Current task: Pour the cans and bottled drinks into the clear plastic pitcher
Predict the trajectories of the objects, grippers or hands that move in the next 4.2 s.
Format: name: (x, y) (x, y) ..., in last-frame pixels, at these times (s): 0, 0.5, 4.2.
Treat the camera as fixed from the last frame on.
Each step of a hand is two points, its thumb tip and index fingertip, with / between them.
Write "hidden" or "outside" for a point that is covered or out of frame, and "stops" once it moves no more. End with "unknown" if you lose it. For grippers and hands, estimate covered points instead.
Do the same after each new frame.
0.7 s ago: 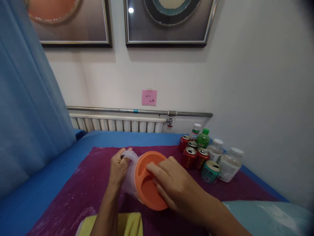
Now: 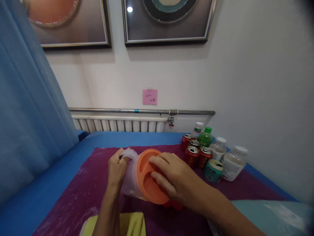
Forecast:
clear plastic pitcher: (132, 176) (132, 178) (147, 176)
red scalloped bowl: (173, 205) hidden (168, 133)
left hand: (129, 151)/(123, 159) (131, 150)/(125, 159) (139, 153)/(139, 154)
right hand: (155, 173)/(150, 168) (155, 177)/(146, 173) (187, 135)/(188, 137)

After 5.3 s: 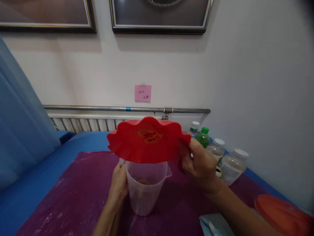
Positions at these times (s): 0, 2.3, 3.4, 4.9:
clear plastic pitcher: (145, 186) (150, 177) (152, 178) (151, 181)
red scalloped bowl: (149, 140) (161, 151) (162, 152) (161, 156)
left hand: (132, 158)/(131, 157) (141, 162)/(133, 169) (142, 163)/(134, 171) (137, 161)/(134, 174)
right hand: (183, 145)/(177, 138) (187, 150)/(178, 143) (188, 149)/(180, 145) (186, 150)/(178, 143)

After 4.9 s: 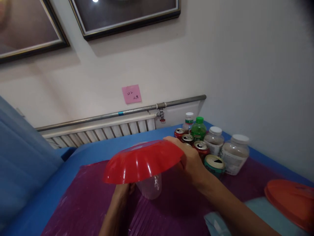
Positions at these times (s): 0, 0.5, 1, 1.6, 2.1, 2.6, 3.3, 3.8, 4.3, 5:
clear plastic pitcher: (149, 184) (149, 183) (150, 182) (150, 183) (152, 191) (151, 187) (150, 182) (150, 183) (148, 176) (150, 181)
red scalloped bowl: (143, 161) (139, 159) (142, 158) (142, 158) (148, 162) (144, 158) (143, 157) (145, 156) (144, 151) (146, 156)

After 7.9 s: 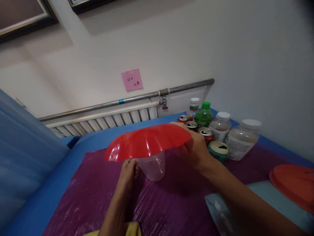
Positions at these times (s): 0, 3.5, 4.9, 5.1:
clear plastic pitcher: (152, 166) (140, 153) stops
red scalloped bowl: (148, 142) (172, 206) stops
red drink can: hidden (186, 142) (166, 148) (169, 142)
left hand: (138, 155)/(135, 165) (126, 154)/(125, 152) (125, 154)/(126, 152) (125, 155)/(126, 155)
right hand: (175, 133)/(163, 127) (188, 142)/(184, 135) (167, 159)/(163, 144) (169, 152)/(166, 140)

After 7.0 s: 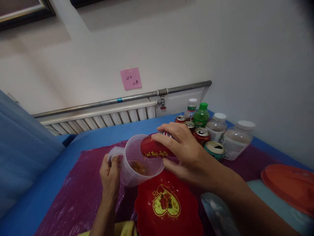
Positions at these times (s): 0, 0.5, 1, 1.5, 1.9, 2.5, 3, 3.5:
clear plastic pitcher: (141, 162) (142, 155) (144, 156) (143, 155) (141, 157) (147, 135) stops
red drink can: (157, 146) (160, 139) (160, 134) (157, 135) (153, 137) (138, 151) (124, 153) (121, 138)
left hand: (117, 154)/(117, 157) (123, 151)/(124, 149) (128, 150)/(128, 147) (129, 151)/(128, 147) (122, 153)/(117, 147) (142, 166)/(121, 148) (137, 165)/(120, 150) (132, 139)/(108, 132)
right hand: (167, 151)/(150, 138) (163, 146)/(160, 126) (163, 142)/(164, 121) (161, 143)/(160, 121) (160, 146)/(157, 125) (150, 165)/(135, 165) (149, 179)/(130, 172) (170, 138)/(170, 117)

